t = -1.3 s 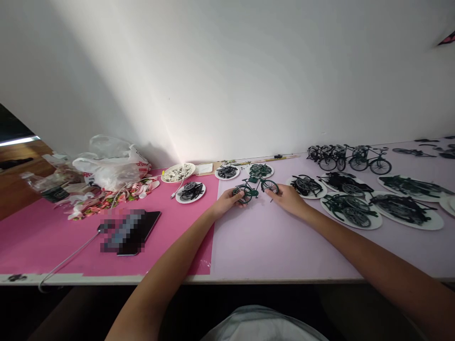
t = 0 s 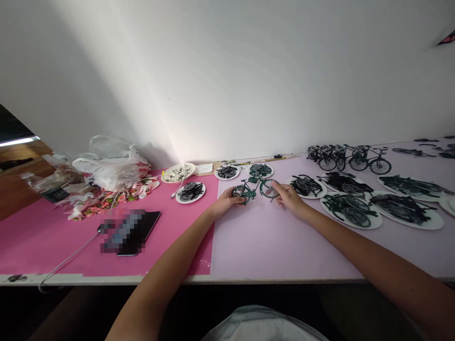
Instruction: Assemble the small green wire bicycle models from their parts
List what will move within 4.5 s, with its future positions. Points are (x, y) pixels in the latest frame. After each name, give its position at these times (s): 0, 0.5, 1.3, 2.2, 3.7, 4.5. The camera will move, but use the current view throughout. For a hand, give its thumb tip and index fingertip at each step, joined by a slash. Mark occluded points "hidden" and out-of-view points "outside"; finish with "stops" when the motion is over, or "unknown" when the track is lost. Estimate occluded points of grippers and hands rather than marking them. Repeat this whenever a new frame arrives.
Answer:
green miniature bicycle: (255, 189) (239, 180) (226, 179) (255, 196) hidden (299, 159)
left hand: (247, 200)/(245, 194) (233, 196)/(234, 191) (229, 194)/(233, 193) (243, 201)/(241, 192) (243, 203)/(248, 195) (245, 203)/(249, 196)
right hand: (271, 182)/(279, 195) (276, 181)/(266, 197) (273, 184)/(264, 198) (263, 193)/(265, 200) unknown

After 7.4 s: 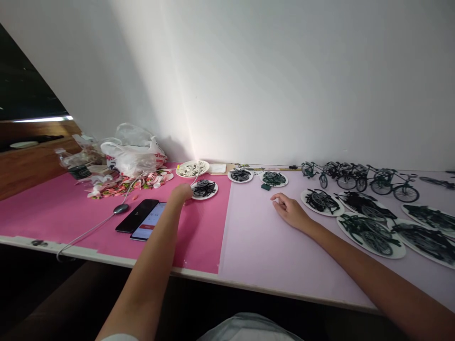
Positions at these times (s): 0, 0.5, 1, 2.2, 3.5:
white paper plate: (204, 190) hidden hidden (247, 207) (237, 182)
bunch of black bicycle parts: (204, 189) hidden hidden (251, 206) (258, 212)
black spoked miniature wheel: hidden hidden hidden (258, 201) (272, 206)

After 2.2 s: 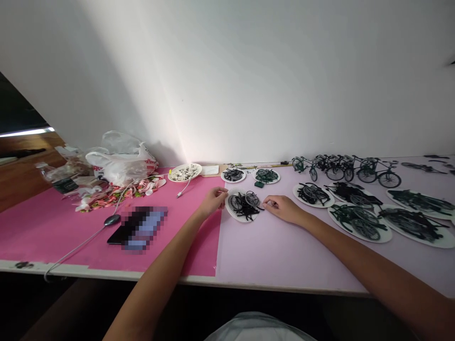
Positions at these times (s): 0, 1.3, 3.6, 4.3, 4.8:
white paper plate: (241, 207) (228, 183) hidden outside hidden
black spoked miniature wheel: (252, 199) (266, 203) (266, 203) hidden hidden
left hand: (231, 193)/(228, 194) (214, 182)/(214, 180) (236, 201)/(236, 200) (249, 232)/(247, 197) (244, 215)/(242, 197)
right hand: (263, 205)/(264, 207) (266, 198)/(267, 204) outside (254, 223)/(256, 208) (255, 206)/(254, 206)

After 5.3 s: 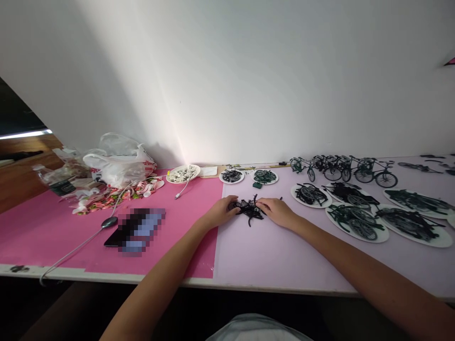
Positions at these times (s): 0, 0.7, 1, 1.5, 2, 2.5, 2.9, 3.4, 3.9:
black spoked miniature wheel: hidden hidden (262, 204) (262, 205) (261, 203) (267, 200) (265, 202) (269, 212) (269, 212)
right hand: (257, 204)/(258, 210) (262, 206)/(267, 207) (264, 217)/(267, 217) (259, 206)/(263, 211) (258, 205)/(255, 202) (266, 193)/(265, 192) (265, 191)/(263, 191) (264, 194)/(264, 195) (264, 195)/(262, 197)

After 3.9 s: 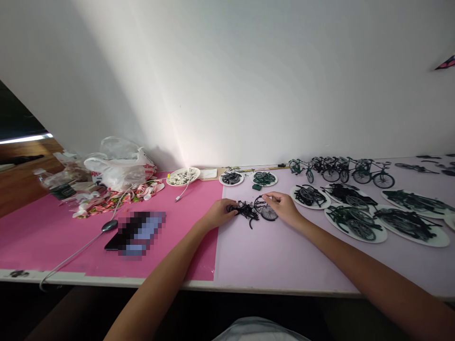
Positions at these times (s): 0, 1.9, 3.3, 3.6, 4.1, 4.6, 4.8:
left hand: (237, 211)/(240, 207) (237, 212)/(240, 208) (245, 209)/(240, 202) (245, 210)/(241, 202) (247, 218)/(244, 201) (239, 211)/(242, 201) (239, 211)/(242, 200)
right hand: (263, 196)/(262, 199) (283, 252)/(272, 248) (255, 215)/(251, 211) (254, 221)/(247, 215) (254, 213)/(266, 222) (257, 205)/(267, 215) (257, 205)/(265, 215)

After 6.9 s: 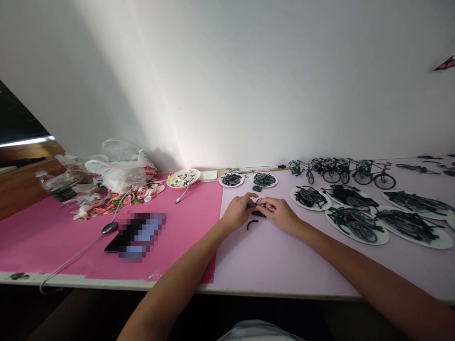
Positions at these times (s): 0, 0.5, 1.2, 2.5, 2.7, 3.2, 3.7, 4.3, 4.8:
left hand: (254, 209)/(258, 199) (255, 210)/(261, 201) (254, 213)/(261, 202) (253, 217)/(262, 204) (255, 217)/(262, 204) (259, 215)/(263, 200) (262, 216)/(262, 204) (259, 208)/(255, 193) (237, 210)/(235, 208)
right hand: (258, 207)/(257, 207) (259, 207)/(258, 208) (258, 209)/(258, 210) (256, 212)/(258, 213) (256, 212)/(264, 217) (259, 204)/(264, 210) (258, 206)/(266, 214) (260, 203)/(271, 210) (260, 202)/(273, 210)

